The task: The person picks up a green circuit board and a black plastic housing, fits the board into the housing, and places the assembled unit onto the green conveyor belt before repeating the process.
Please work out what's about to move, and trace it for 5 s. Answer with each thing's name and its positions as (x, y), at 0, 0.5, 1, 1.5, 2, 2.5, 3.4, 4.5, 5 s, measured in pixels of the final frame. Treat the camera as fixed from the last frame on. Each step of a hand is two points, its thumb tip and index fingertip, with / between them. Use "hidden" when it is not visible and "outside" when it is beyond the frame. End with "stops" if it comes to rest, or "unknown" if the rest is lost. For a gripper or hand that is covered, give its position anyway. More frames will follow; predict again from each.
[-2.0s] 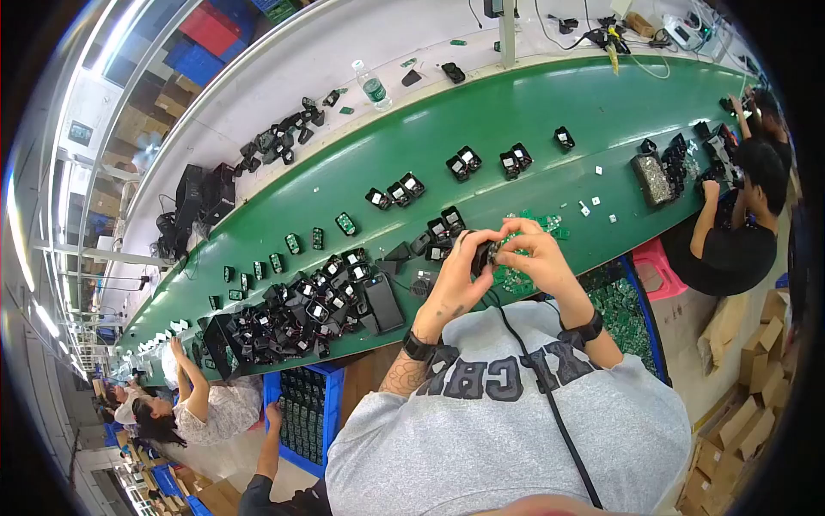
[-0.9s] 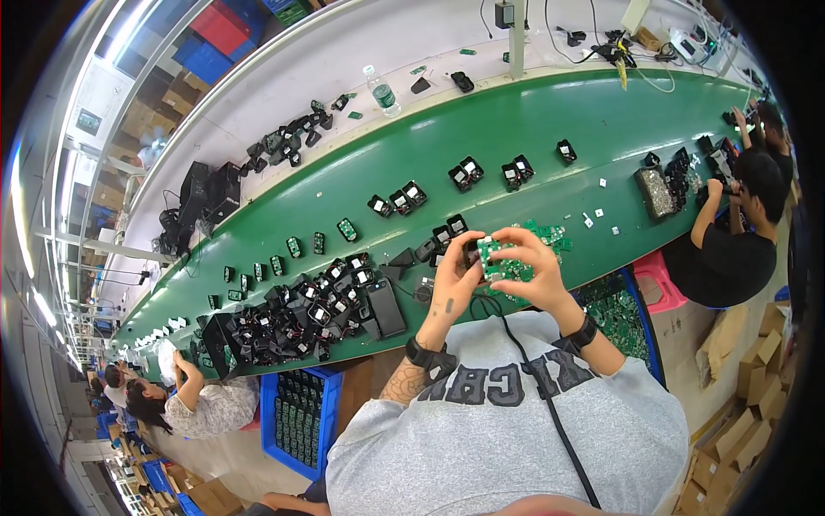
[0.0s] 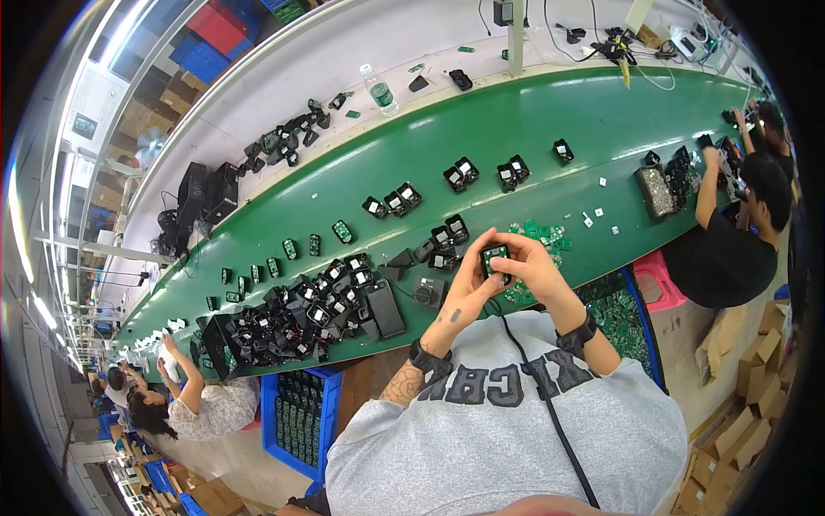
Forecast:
black plastic housing: (495, 261) (494, 259) (494, 257) (460, 241) (430, 184) (415, 193) stops
green circuit board: (495, 261) (494, 258) (494, 255) (461, 241) (430, 183) (415, 191) stops
black plastic housing: (375, 208) (375, 208) (375, 208) (375, 208) (375, 208) (375, 208) (419, 241) (445, 250) (455, 244)
green circuit board: hidden hidden hidden hidden hidden hidden (479, 215) (457, 249) (469, 237)
left hand: (500, 276)/(492, 232) (501, 279)/(494, 229) (498, 274)/(496, 230) (464, 255)/(461, 233) (432, 193)/(424, 178) (352, 215)/(342, 221) (421, 258)/(410, 227) (461, 267)/(435, 225) (476, 254)/(451, 223)
right hand: (493, 264)/(487, 239) (493, 260)/(488, 237) (489, 259)/(485, 236) (507, 257)/(512, 241) (537, 249)/(538, 237) (504, 227)/(504, 218) (487, 235)/(476, 210) (474, 276)/(461, 249) (487, 249)/(481, 236)

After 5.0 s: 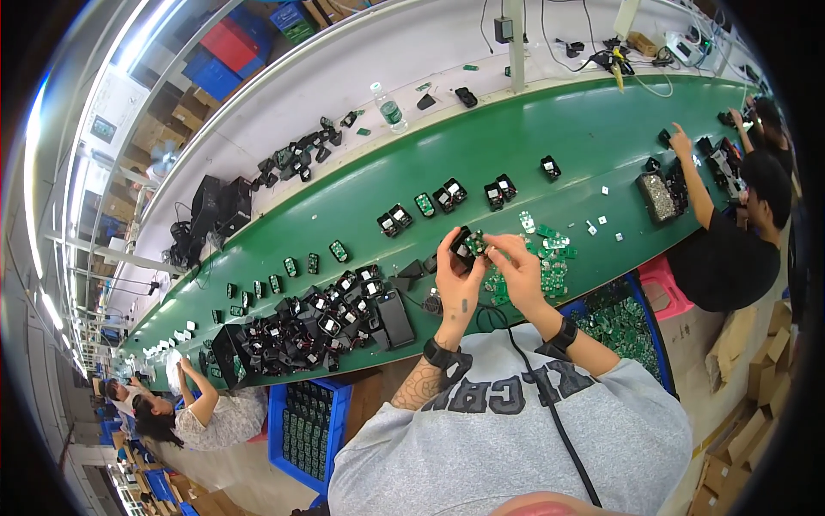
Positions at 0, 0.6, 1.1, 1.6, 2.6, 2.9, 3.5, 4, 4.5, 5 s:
black plastic housing: (463, 248) (501, 247) (501, 246) (505, 245) (533, 248) (518, 254) (519, 244) (531, 251) (532, 256) (538, 258)
green circuit board: (476, 243) (507, 249) (510, 248) (514, 251) (533, 250) (533, 253) (535, 241) (527, 249) (528, 255) (534, 257)
left hand: (483, 259)/(459, 230) (506, 264)/(504, 231) (508, 265)/(509, 233) (509, 265)/(513, 232) (531, 263)/(531, 231) (521, 272)/(516, 239) (520, 259)/(520, 225) (526, 264)/(516, 226) (531, 270)/(521, 231) (534, 271)/(531, 236)
right hand: (493, 254)/(487, 242) (516, 260)/(510, 262) (520, 261)/(516, 266) (520, 261)/(514, 262) (537, 260)/(537, 256) (533, 292)/(535, 262) (531, 279)/(536, 252) (526, 285)/(527, 259) (532, 261)/(528, 238) (538, 255)/(535, 238)

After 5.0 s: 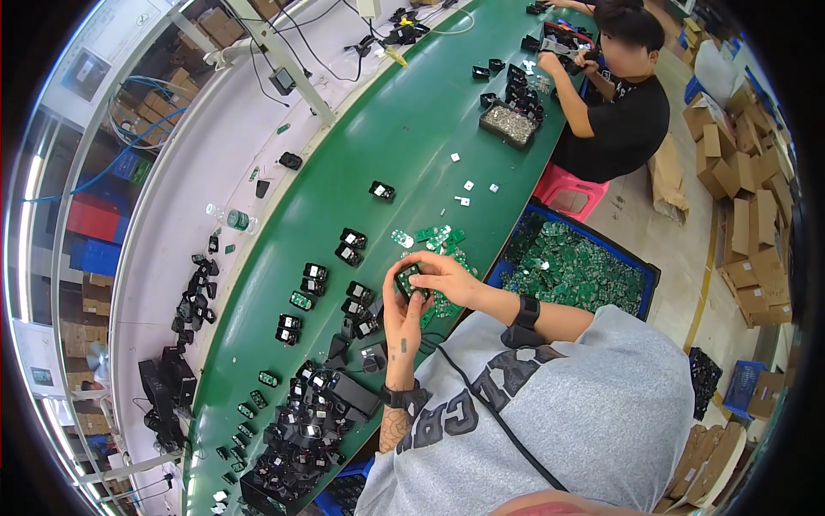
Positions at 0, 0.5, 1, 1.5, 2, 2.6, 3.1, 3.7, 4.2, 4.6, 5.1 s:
black plastic housing: (411, 283) (408, 318) (363, 316) (387, 309) (384, 300) (385, 298) (372, 291) (349, 238) stops
green circuit board: (410, 281) (385, 298) (360, 316) (387, 309) (383, 300) (383, 299) (370, 291) (347, 238) stops
black plastic housing: (286, 335) (286, 335) (286, 335) (286, 335) (286, 335) (286, 335) (286, 335) (286, 335) (264, 359) (365, 320) (373, 298)
left hand: (418, 294)/(395, 265) (430, 291)/(415, 262) (397, 308)/(360, 276) (411, 304)/(378, 266) (414, 300)/(378, 259) (411, 299)/(376, 261) (398, 298)/(369, 271) (285, 356)/(271, 360) (280, 358)/(269, 353) (374, 327)/(365, 310) (376, 308)/(362, 293)
right hand: (411, 279)/(400, 265) (422, 266)/(411, 254) (385, 286)/(373, 274) (406, 287)/(384, 266) (403, 277)/(384, 261) (402, 278)/(387, 260) (391, 280)/(377, 264) (369, 228)/(361, 219) (412, 225)/(411, 220) (385, 332)/(372, 325) (397, 271)/(391, 273)

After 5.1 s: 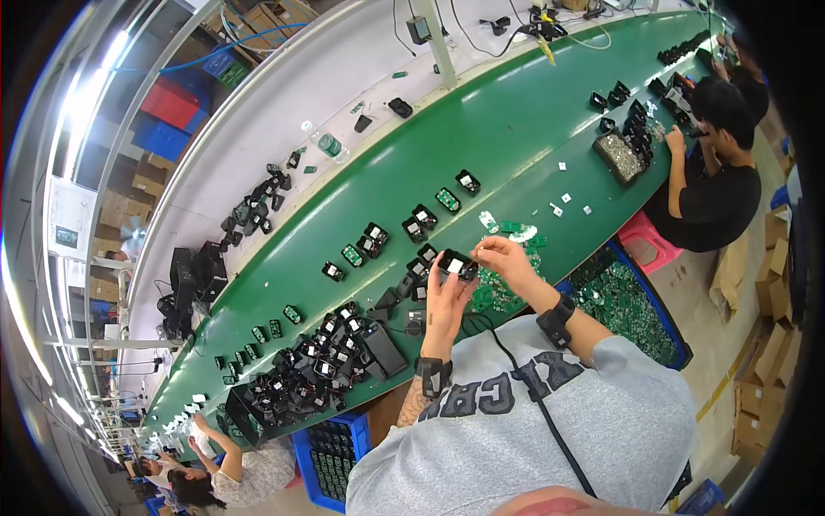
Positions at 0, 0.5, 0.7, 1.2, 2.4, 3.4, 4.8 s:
black plastic housing: (458, 266) (434, 269) (426, 270) (451, 261) (466, 264) (468, 266) (478, 267)
green circuit board: hidden (509, 216) (491, 237) (488, 257) (474, 263) (479, 262) (485, 259)
left hand: (452, 275)/(443, 256) (436, 278)/(419, 258) (439, 278)/(417, 255) (465, 274)/(442, 247) (482, 268)/(461, 242) (479, 277)/(470, 243) (485, 279)/(477, 242)
right hand: (483, 250)/(477, 249) (509, 220)/(509, 219) (497, 238)/(489, 241) (499, 258)/(488, 250) (487, 262)/(488, 256) (488, 271)/(486, 272) (492, 264)/(494, 261)

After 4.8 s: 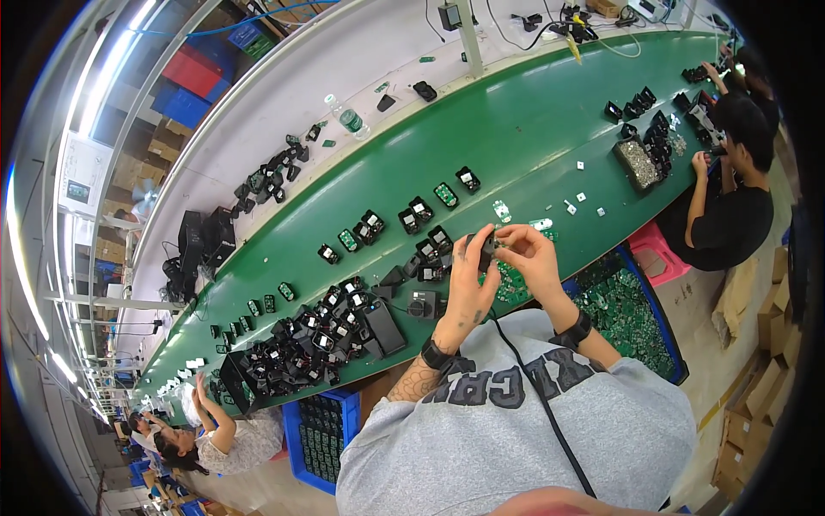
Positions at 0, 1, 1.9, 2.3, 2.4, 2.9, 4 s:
black plastic housing: (486, 252) (475, 256) (474, 260) (467, 258) (466, 257) (489, 202) (490, 177)
green circuit board: (494, 245) (491, 254) (474, 259) (467, 257) (466, 255) (488, 202) (490, 176)
black plastic housing: (329, 254) (329, 254) (329, 254) (329, 254) (329, 254) (329, 254) (359, 235)
left hand: (492, 265)/(488, 226) (488, 273)/(483, 231) (493, 272)/(476, 231) (489, 268)/(474, 228) (488, 267)/(473, 230) (404, 246)/(389, 233) (423, 268)/(417, 248)
right hand: (500, 251)/(503, 249) (508, 285)/(503, 253) (501, 265)/(492, 242) (486, 256)/(480, 234) (482, 259)/(477, 237) (499, 207)/(500, 194) (514, 226)/(504, 209)

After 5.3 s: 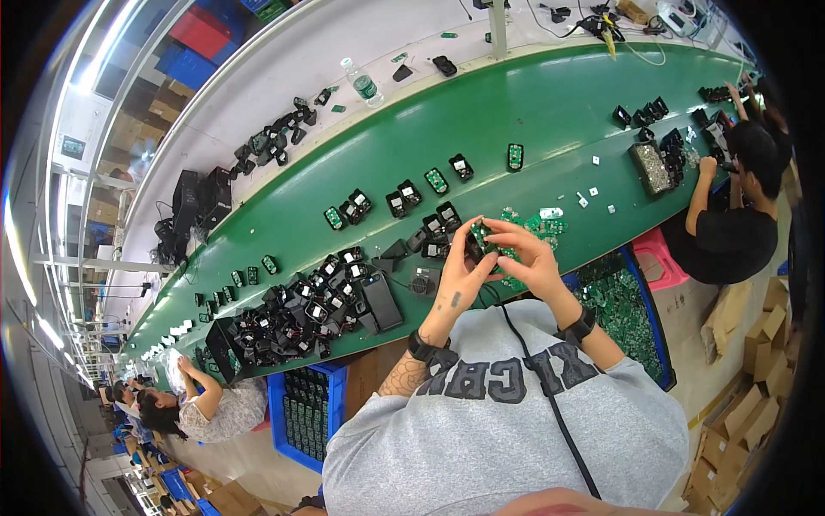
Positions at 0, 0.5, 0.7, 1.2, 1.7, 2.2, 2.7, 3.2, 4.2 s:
black plastic housing: (474, 244) (475, 244) (477, 244) (482, 249) (485, 252) (485, 258) (484, 253) (479, 246) (495, 253)
green circuit board: (482, 236) (489, 231) (487, 231) (498, 237) (501, 241) (505, 246) (497, 245) stops
left hand: (495, 255)/(480, 218) (496, 249)/(481, 220) (492, 245)/(480, 218) (494, 252)/(493, 224) (496, 259)/(499, 231) (496, 267)/(503, 238) (502, 266)/(490, 228) stops
right hand: (498, 262)/(490, 238) (501, 240)/(499, 230) (499, 240)/(493, 230) (503, 246)/(505, 242) (510, 254)/(516, 248) (510, 259)/(514, 255) (509, 263)/(507, 235) (505, 270)/(503, 237) (494, 252)/(488, 222)

